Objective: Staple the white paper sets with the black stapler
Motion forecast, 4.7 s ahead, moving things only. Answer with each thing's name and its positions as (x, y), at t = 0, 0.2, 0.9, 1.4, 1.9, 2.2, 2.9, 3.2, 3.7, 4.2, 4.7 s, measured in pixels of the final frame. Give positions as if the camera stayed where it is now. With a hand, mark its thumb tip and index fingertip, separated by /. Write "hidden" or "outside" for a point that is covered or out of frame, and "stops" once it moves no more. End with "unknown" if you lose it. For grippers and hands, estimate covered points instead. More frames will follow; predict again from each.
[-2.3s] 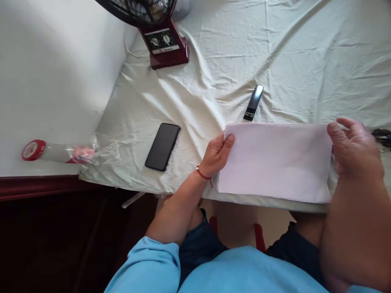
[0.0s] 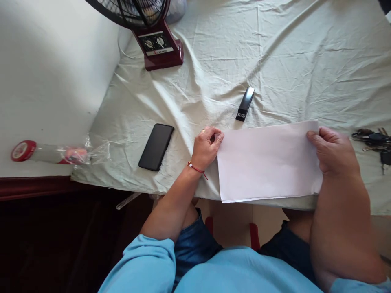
stack of white paper sheets: (269, 162) (269, 162) (270, 138) (269, 121) (267, 122) (270, 121) (270, 120) (273, 116) (269, 117) (271, 126) (261, 128)
left hand: (222, 135)/(223, 138) (220, 138)/(221, 136) (231, 135)/(231, 138) (219, 136)/(215, 131) (206, 132)/(202, 126) (173, 143)/(158, 126) (167, 147)/(143, 132) (219, 130)/(202, 117) (218, 128)/(212, 121) (221, 133)/(215, 133) (221, 127)/(222, 134)
right hand: (308, 132)/(302, 132) (307, 133)/(301, 132) (337, 123)/(331, 117) (303, 131)/(308, 120) (290, 134)/(291, 130) (291, 133)/(292, 130) (292, 133)/(292, 130) (294, 132)/(294, 126) (302, 132)/(307, 125) (292, 135)/(298, 124) (299, 132)/(292, 128)

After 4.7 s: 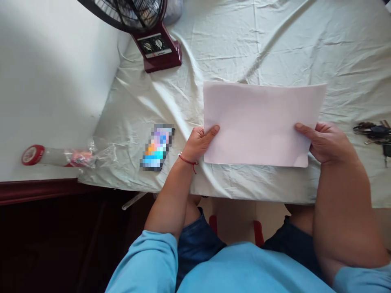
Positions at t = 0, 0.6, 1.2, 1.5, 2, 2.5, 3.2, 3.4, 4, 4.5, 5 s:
stack of white paper sheets: (260, 125) (262, 128) (267, 122) (273, 118) (273, 119) (275, 117) (277, 117) (276, 116) (275, 119) (272, 123) (272, 123)
left hand: (221, 125)/(222, 132) (229, 138)/(226, 134) (230, 138)/(228, 136) (232, 139)/(223, 148) (233, 147)/(222, 148) (234, 149)/(223, 150) (227, 132)/(219, 141) (230, 137)/(220, 141) (231, 146)/(224, 138) (230, 146)/(228, 125) (227, 148)/(224, 130)
right hand: (299, 127)/(292, 124) (302, 124)/(299, 117) (307, 120)/(307, 113) (313, 119)/(314, 112) (314, 120)/(315, 114) (315, 118)/(317, 113) (316, 118)/(319, 111) (316, 119)/(318, 111) (312, 120)/(313, 113) (307, 128)/(303, 122) (307, 128)/(302, 122)

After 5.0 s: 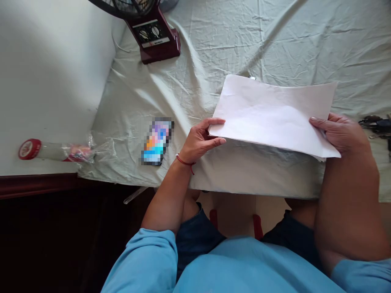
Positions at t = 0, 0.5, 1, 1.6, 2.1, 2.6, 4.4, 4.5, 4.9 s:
stack of white paper sheets: (275, 117) (276, 116) (272, 107) (276, 96) (261, 118) (264, 127) hidden hidden hidden
left hand: (228, 142)/(225, 124) (225, 133)/(221, 123) (218, 120)/(210, 106) (220, 119)/(217, 115) (228, 127)/(227, 126) (219, 118)/(215, 130) (226, 120)/(231, 112) (227, 116)/(232, 104) (227, 119)/(243, 96)
right hand: (311, 122)/(306, 116) (311, 122)/(306, 115) (313, 115)/(312, 104) (306, 120)/(307, 114) (300, 119)/(296, 115) (302, 125)/(298, 118) unknown

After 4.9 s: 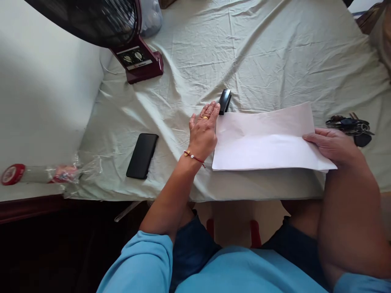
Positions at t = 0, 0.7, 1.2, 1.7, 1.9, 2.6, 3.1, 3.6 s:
stack of white paper sheets: hidden (268, 150) (255, 119) (245, 120) (248, 115) (245, 112) (241, 118) (239, 119)
left hand: (207, 129)/(220, 107) (216, 130)/(215, 107) (210, 135)/(206, 142) (200, 131)/(202, 142) (203, 136)/(201, 139) (191, 131)/(195, 143) (188, 131)/(186, 144) (188, 132)/(188, 143)

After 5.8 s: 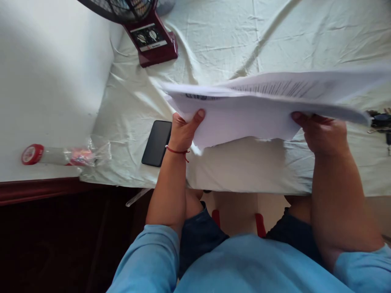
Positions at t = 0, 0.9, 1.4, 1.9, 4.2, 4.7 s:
stack of white paper sheets: (263, 107) (264, 109) (269, 123) (267, 115) (260, 98) (261, 105)
left hand: (204, 111)/(203, 108) (211, 123)/(207, 122) (218, 135)/(218, 128) (216, 121)/(220, 119) (212, 114)/(215, 118) (209, 121)/(210, 111)
right hand: (297, 116)/(297, 110) (291, 119)/(294, 110) (291, 125)/(296, 116) (300, 110)/(298, 106) (295, 111)/(296, 106) (300, 116)/(304, 112)

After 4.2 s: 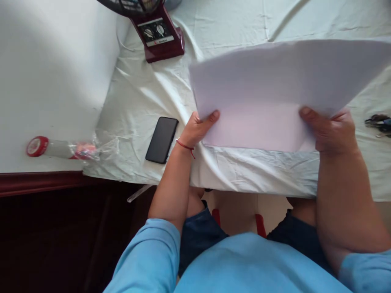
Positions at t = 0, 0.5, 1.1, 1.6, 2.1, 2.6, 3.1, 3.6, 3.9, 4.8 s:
stack of white paper sheets: (269, 98) (270, 104) (266, 97) (270, 107) (264, 137) (263, 141) (268, 141) (270, 143) (279, 137) (282, 136)
left hand: (220, 113)/(221, 116) (216, 119)/(217, 110) (224, 123)/(219, 118) (224, 116)/(228, 117) (213, 105)/(217, 111) (216, 120)/(221, 117) (216, 122)/(218, 122) (218, 121)/(219, 121) (226, 110)/(226, 105) (241, 87)/(234, 94)
right hand: (304, 112)/(305, 107) (309, 117)/(313, 113) (308, 114)/(312, 106) (305, 112)/(304, 107) (290, 129)/(290, 133) (294, 123)/(290, 124) (301, 124)/(297, 124) (304, 125)/(299, 122) (313, 123)/(308, 120) (323, 123)/(316, 120)

